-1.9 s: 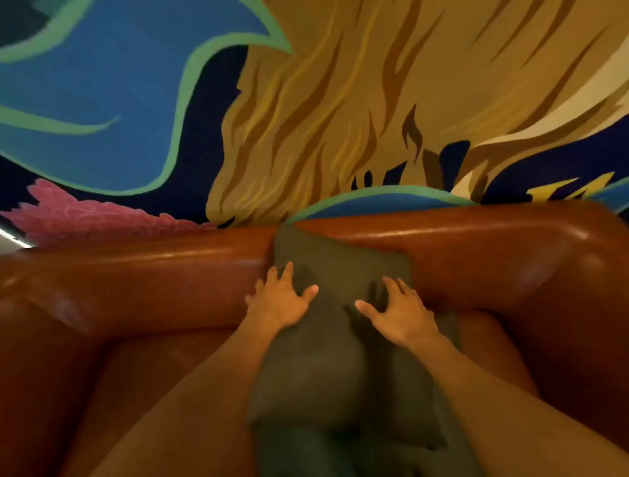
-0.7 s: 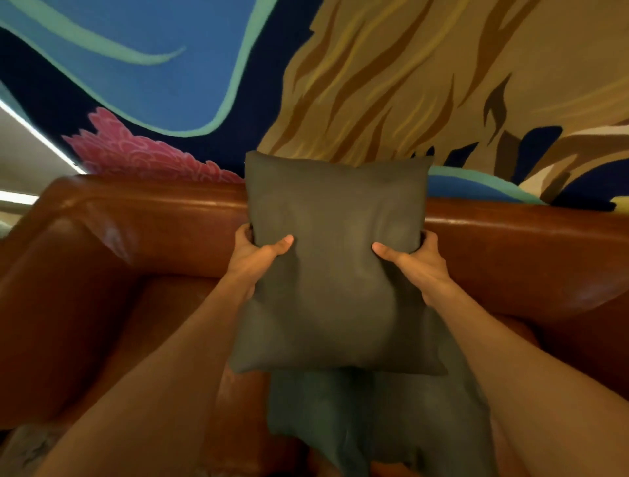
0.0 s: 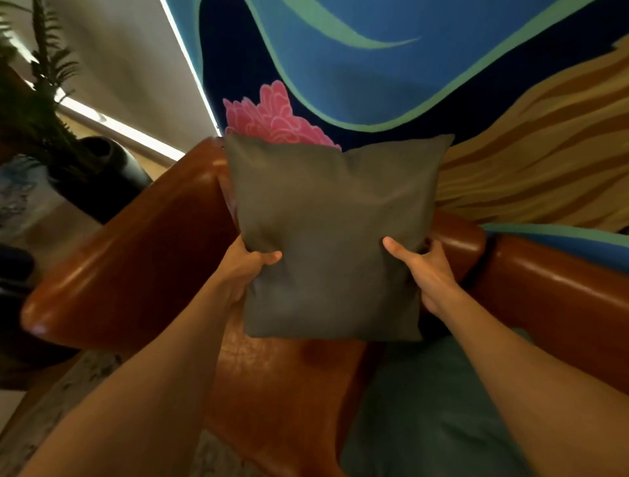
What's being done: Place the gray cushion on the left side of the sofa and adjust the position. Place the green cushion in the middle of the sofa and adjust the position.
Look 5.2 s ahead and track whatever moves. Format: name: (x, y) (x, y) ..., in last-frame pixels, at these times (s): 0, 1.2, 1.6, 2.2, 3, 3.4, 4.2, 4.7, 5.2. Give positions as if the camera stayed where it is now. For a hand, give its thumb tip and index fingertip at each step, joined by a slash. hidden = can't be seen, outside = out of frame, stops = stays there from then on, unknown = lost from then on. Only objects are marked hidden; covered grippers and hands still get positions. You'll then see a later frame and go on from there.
gray cushion: (334, 241) (324, 267) stops
green cushion: (432, 413) (432, 413) (489, 439) (576, 476) (539, 467) (566, 465) (498, 339) (446, 353) (440, 341)
left hand: (283, 259)/(272, 237) (318, 321)/(308, 314) (408, 380)/(387, 364) (494, 415)/(449, 388) (439, 399)/(421, 401) (450, 364)/(450, 385) (426, 351)/(410, 317) (402, 361)/(376, 324) (404, 396)/(393, 385)
right hand: (382, 235)/(417, 231) (414, 347)/(437, 341) (486, 420)/(517, 423) (561, 462)/(576, 469) outside/(609, 466) outside/(628, 460) (551, 364)/(570, 340) (519, 371)/(519, 336) (546, 413)/(547, 391)

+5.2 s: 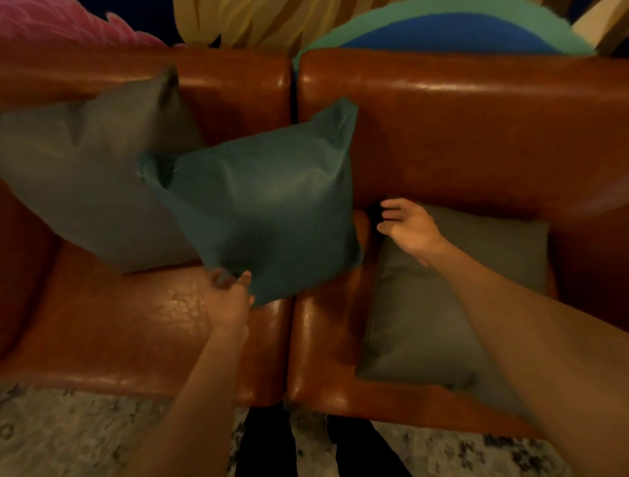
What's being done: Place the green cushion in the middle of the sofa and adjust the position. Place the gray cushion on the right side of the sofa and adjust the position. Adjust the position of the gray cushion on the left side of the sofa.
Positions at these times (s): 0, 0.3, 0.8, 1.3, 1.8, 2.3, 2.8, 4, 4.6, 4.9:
gray cushion: (103, 175) (103, 175) (103, 175) (103, 175) (103, 175) (103, 175) (103, 175) (103, 175) (161, 172) (107, 178)
gray cushion: (447, 305) (447, 305) (447, 299) (456, 298) (455, 192) (448, 191) (303, 265) (303, 265) (303, 265) hidden
left hand: (248, 274)/(232, 269) (336, 276)/(330, 268) (436, 256)/(387, 258) (442, 261)/(402, 258) (423, 214)/(385, 194) (402, 225)/(364, 196) (321, 238)/(328, 232) (78, 216)/(51, 214) (56, 210)/(30, 193) outside
right hand: (376, 229)/(378, 208) (441, 269)/(450, 253) (504, 282)/(525, 285) (523, 281)/(532, 272) (517, 219)/(555, 205) (496, 229)/(531, 213) (419, 238)/(429, 234) (132, 213)/(184, 200) (85, 206)/(176, 186) (37, 212)/(110, 179)

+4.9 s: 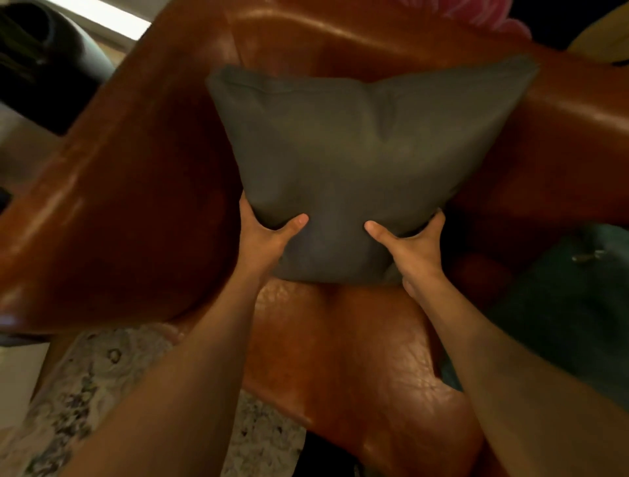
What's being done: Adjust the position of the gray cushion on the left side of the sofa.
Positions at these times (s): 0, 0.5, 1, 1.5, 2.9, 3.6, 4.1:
gray cushion: (354, 172) (262, 175) (265, 156) (273, 159) (283, 161) (287, 162) (276, 174)
left hand: (310, 215)/(258, 185) (224, 205)/(177, 200) (230, 199)/(193, 191) (221, 187)/(190, 189) (219, 198)/(192, 191) (225, 213)/(198, 212) (316, 288)/(308, 275)
right hand: (364, 225)/(420, 199) (329, 177)/(371, 154) (326, 165)/(359, 135) (328, 158)/(359, 139) (338, 162)/(355, 145) (353, 178)/(376, 161) (412, 276)/(416, 260)

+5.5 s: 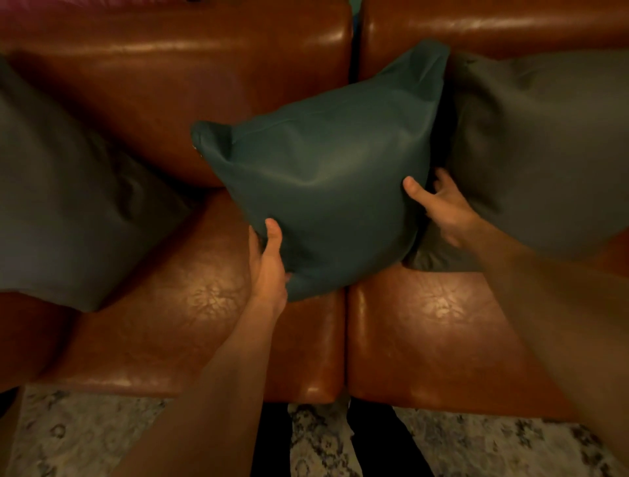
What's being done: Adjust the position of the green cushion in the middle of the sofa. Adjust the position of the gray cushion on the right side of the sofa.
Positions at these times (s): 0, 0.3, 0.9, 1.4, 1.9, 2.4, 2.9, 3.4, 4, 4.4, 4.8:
green cushion: (334, 182) (346, 174) (365, 168) (352, 156) (353, 156) (354, 157) (361, 158) (358, 157) stops
left hand: (276, 214)/(265, 209) (279, 189)/(284, 188) (287, 161)/(281, 155) (281, 159)/(270, 155) (281, 167)/(272, 160) (287, 172)/(284, 167) (289, 170)/(285, 160) (288, 170)/(281, 161) (284, 228)/(285, 225) (377, 247)/(385, 248) (523, 210)/(455, 201)
right hand: (400, 179)/(417, 166) (415, 180)/(424, 167) (435, 167)/(443, 155) (421, 163)/(441, 147) (421, 172)/(436, 158) (429, 169)/(441, 153) (443, 167)/(448, 148) (430, 165)/(445, 152) (437, 217)/(440, 214) (502, 243)/(505, 245) (617, 228)/(620, 234)

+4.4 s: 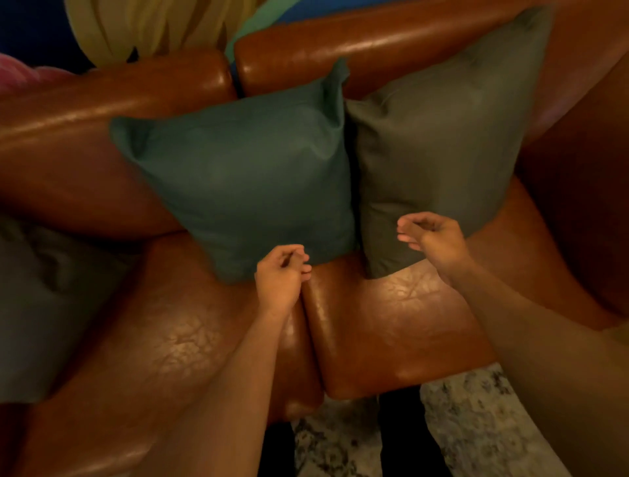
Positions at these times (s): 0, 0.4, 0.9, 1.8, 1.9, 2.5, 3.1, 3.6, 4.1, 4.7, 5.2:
gray cushion: (437, 157) (437, 157) (425, 154) (536, 154) (527, 156) (515, 147) (501, 147) (505, 148) (520, 149) stops
left hand: (299, 253)/(304, 252) (401, 191)/(359, 197) (417, 171)/(364, 183) (527, 119)/(512, 118) (523, 121)/(502, 121) (531, 103)/(505, 101) (552, 97)/(490, 102) (482, 138)/(466, 138) (388, 197)/(394, 199) (274, 256)/(279, 257) (224, 246)/(227, 245)
right hand: (397, 222)/(399, 223) (480, 188)/(484, 191) (510, 135)/(515, 130) outside outside outside outside outside (523, 205)/(527, 200) (353, 243)/(361, 217) (303, 245)/(318, 210)

